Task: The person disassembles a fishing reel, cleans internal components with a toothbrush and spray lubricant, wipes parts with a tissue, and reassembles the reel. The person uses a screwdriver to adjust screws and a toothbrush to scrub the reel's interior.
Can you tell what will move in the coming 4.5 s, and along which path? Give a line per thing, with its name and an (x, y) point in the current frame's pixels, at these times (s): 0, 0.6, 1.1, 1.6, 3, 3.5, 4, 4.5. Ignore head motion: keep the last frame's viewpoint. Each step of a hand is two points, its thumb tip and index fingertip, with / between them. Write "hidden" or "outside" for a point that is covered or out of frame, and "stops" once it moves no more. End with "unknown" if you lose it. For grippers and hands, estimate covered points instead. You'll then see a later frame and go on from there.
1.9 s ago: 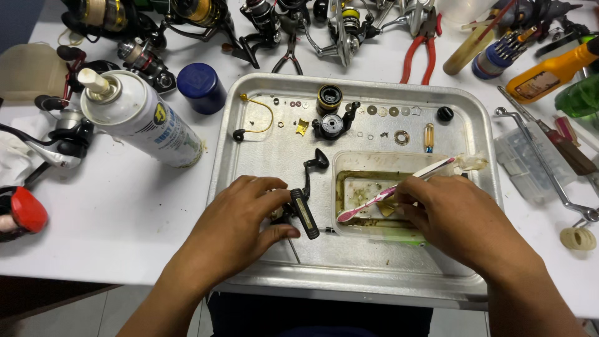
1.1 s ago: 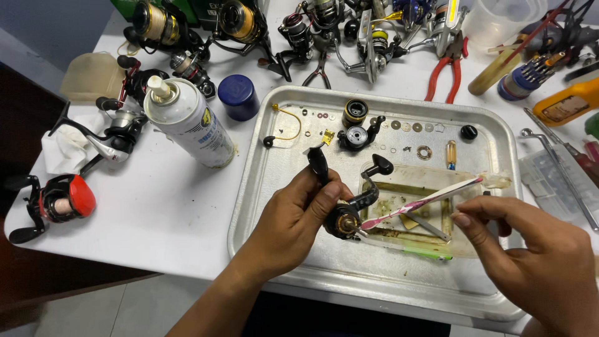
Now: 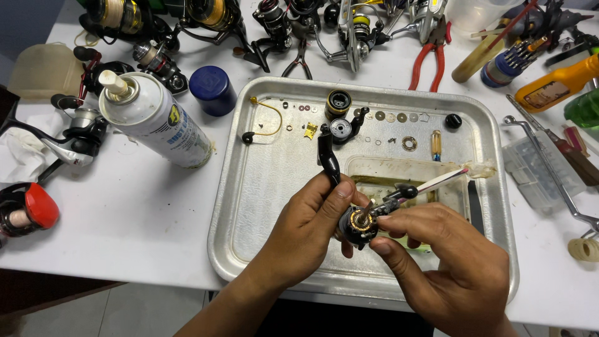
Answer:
black and gold spinning reel body with crank handle: (354, 219) (354, 224) (352, 221) (329, 198) (328, 226) (330, 228) stops
thin flat gray metal blade: (415, 218) (415, 218) (415, 218) (415, 218) (369, 220) (363, 230) (367, 233) (365, 235)
left hand: (348, 188)/(361, 200) (352, 194)/(370, 201) (350, 191)/(362, 191) (320, 171)/(326, 169) (342, 252)/(330, 206) (345, 254)/(325, 218) (349, 253)/(328, 215) (352, 258)/(331, 217)
right hand: (374, 240)/(383, 221) (365, 249)/(376, 228) (377, 245)/(387, 221) (434, 207)/(425, 192) (389, 244)/(387, 216) (386, 248)/(377, 224) (392, 249)/(386, 226) (392, 251)/(384, 231)

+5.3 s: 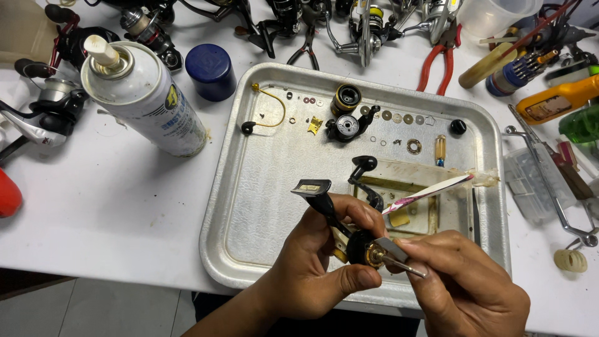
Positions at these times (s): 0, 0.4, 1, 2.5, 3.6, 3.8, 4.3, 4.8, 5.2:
black and gold spinning reel body with crank handle: (359, 243) (356, 262) (361, 270) (353, 252) (350, 246) (351, 247) (356, 247) stops
thin flat gray metal blade: (392, 249) (376, 263) (378, 267) (382, 257) (388, 259) (389, 256) (390, 252) (386, 258) (384, 258)
left hand: (377, 275)/(366, 226) (348, 274)/(395, 222) (356, 275)/(406, 226) (356, 261)/(390, 207) (359, 263)/(376, 204) (360, 265)/(371, 209) (365, 285)/(360, 225) (388, 283)/(349, 238) (388, 281)/(350, 247)
right hand: (413, 262)/(403, 242) (408, 266)/(389, 248) (403, 274)/(383, 249) (406, 263)/(394, 244) (408, 267)/(399, 247) (408, 267)/(400, 247) (411, 266)/(405, 243) (400, 268)/(390, 244) (399, 266)/(390, 250)

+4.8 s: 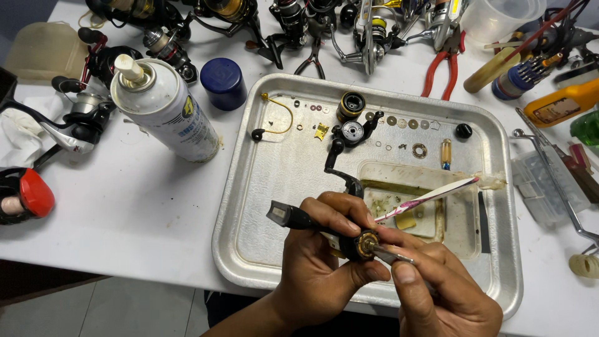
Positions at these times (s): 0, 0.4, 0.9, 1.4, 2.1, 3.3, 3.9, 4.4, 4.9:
black and gold spinning reel body with crank handle: (352, 242) (354, 242) (356, 244) (351, 249) (335, 238) (366, 245) (392, 250) (432, 274) (306, 211)
thin flat gray metal blade: (386, 255) (384, 255) (385, 258) (378, 258) (403, 235) hidden (511, 218) hidden hidden
crumpled stained tissue: (493, 183) (493, 183) (493, 183) (493, 183) (493, 183) (493, 183) (493, 183) (486, 227) (503, 223)
left hand: (383, 273)/(347, 233) (383, 272)/(348, 241) (390, 272)/(351, 243) (387, 274)/(346, 245) (378, 276)/(327, 229) (403, 261)/(376, 243) (436, 267)/(404, 243) (479, 293)/(443, 266) (321, 231)/(315, 196)
right hand: (399, 264)/(390, 242) (399, 263)/(391, 248) (402, 265)/(397, 252) (390, 270)/(387, 253) (420, 248)/(413, 236) (479, 226)/(476, 222) (531, 232)/(543, 221) (486, 229)/(481, 206) (466, 221)/(468, 207)

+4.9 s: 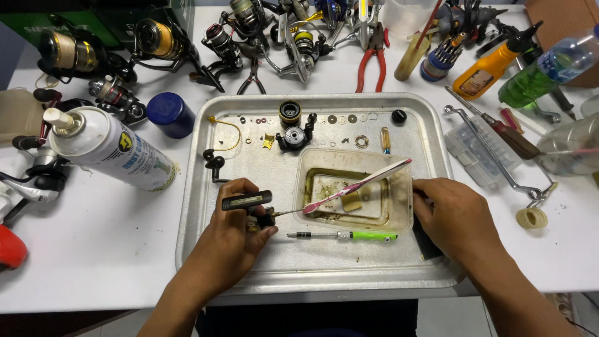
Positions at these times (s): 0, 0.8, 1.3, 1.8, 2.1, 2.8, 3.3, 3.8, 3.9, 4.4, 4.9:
black and gold spinning reel body with crank handle: (256, 216) (250, 213) (250, 213) (250, 213) (250, 213) (242, 207) (231, 216) (252, 240) (256, 239) (259, 237) (267, 237)
thin flat gray metal blade: hidden (456, 180) (454, 185) (452, 191) (434, 166) (419, 164) (424, 155) (423, 153) (422, 151) (413, 161) (412, 159)
crumpled stained tissue: (426, 193) (441, 178) (396, 215) (353, 218) (301, 260) (258, 261) stops
left hand: (271, 231)/(258, 200) (312, 255)/(305, 234) (396, 235)/(379, 210) (333, 234)/(336, 222) (285, 271)/(302, 250) (268, 222)/(227, 189) (247, 230)/(231, 193) (263, 261)/(260, 214) (265, 259)/(262, 210) (257, 245)/(264, 205) (266, 242)/(272, 203)
right hand: (410, 198)/(410, 185) (460, 186)/(460, 174) (400, 246)/(411, 230) (452, 208)/(466, 188) (435, 183)/(435, 170) (432, 180)/(420, 156) (433, 164)/(426, 151) (429, 163)/(425, 156) (428, 164)/(426, 153) (415, 175)/(412, 158) (418, 174)/(416, 156)

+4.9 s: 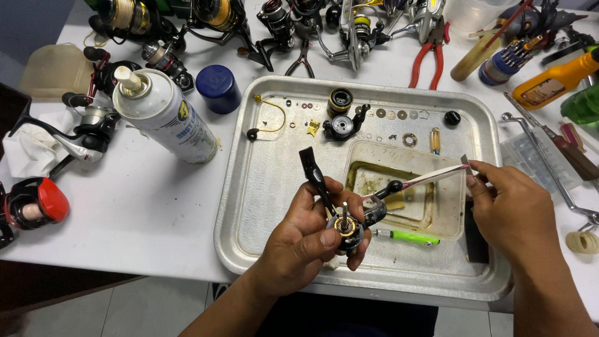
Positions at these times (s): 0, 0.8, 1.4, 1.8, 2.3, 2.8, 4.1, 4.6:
black and gold spinning reel body with crank handle: (343, 229) (337, 234) (341, 229) (356, 228) (365, 230) (368, 243) (373, 243) (367, 249)
thin flat gray metal blade: (466, 165) (467, 178) (468, 188) (477, 169) (471, 173) (469, 178) (476, 167) (490, 170)
left hand: (335, 234)/(338, 194) (321, 235)/(345, 194) (328, 220)/(359, 189) (345, 216)/(372, 189) (351, 231)/(366, 191) (364, 267)/(365, 200) (360, 246)/(377, 206) (363, 270)/(370, 214)
right hand: (472, 181)/(471, 162) (479, 182)/(486, 187) (457, 192)/(485, 197) (492, 175)/(486, 171) (478, 180)/(476, 173) (466, 184)/(468, 173) (491, 180)/(489, 168) (484, 179)/(485, 159)

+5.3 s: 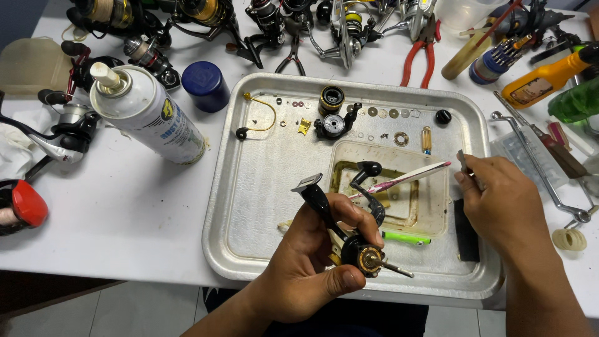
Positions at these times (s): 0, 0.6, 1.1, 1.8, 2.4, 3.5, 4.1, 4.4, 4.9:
black and gold spinning reel body with crank handle: (358, 251) (356, 249) (364, 245) (356, 241) (354, 245) (351, 221) (350, 229) (354, 235) (322, 212)
thin flat gray metal blade: (462, 161) (453, 163) (459, 180) (459, 180) (459, 180) (459, 180) (459, 180) (459, 180) hidden
left hand: (359, 278)/(356, 221) (366, 274)/(355, 221) (367, 262)/(369, 211) (365, 253)/(369, 203) (364, 256)/(375, 198) (347, 219)/(355, 178) (349, 244)/(355, 192) (350, 253)/(360, 202) (329, 230)/(313, 203)
right hand: (460, 175)/(462, 155) (454, 178)/(453, 159) (431, 236)/(416, 212) (389, 246)/(376, 237) (392, 245)/(381, 241) (379, 236)/(381, 214) (372, 250)/(381, 231) (448, 190)/(453, 181) (452, 170)/(450, 160)

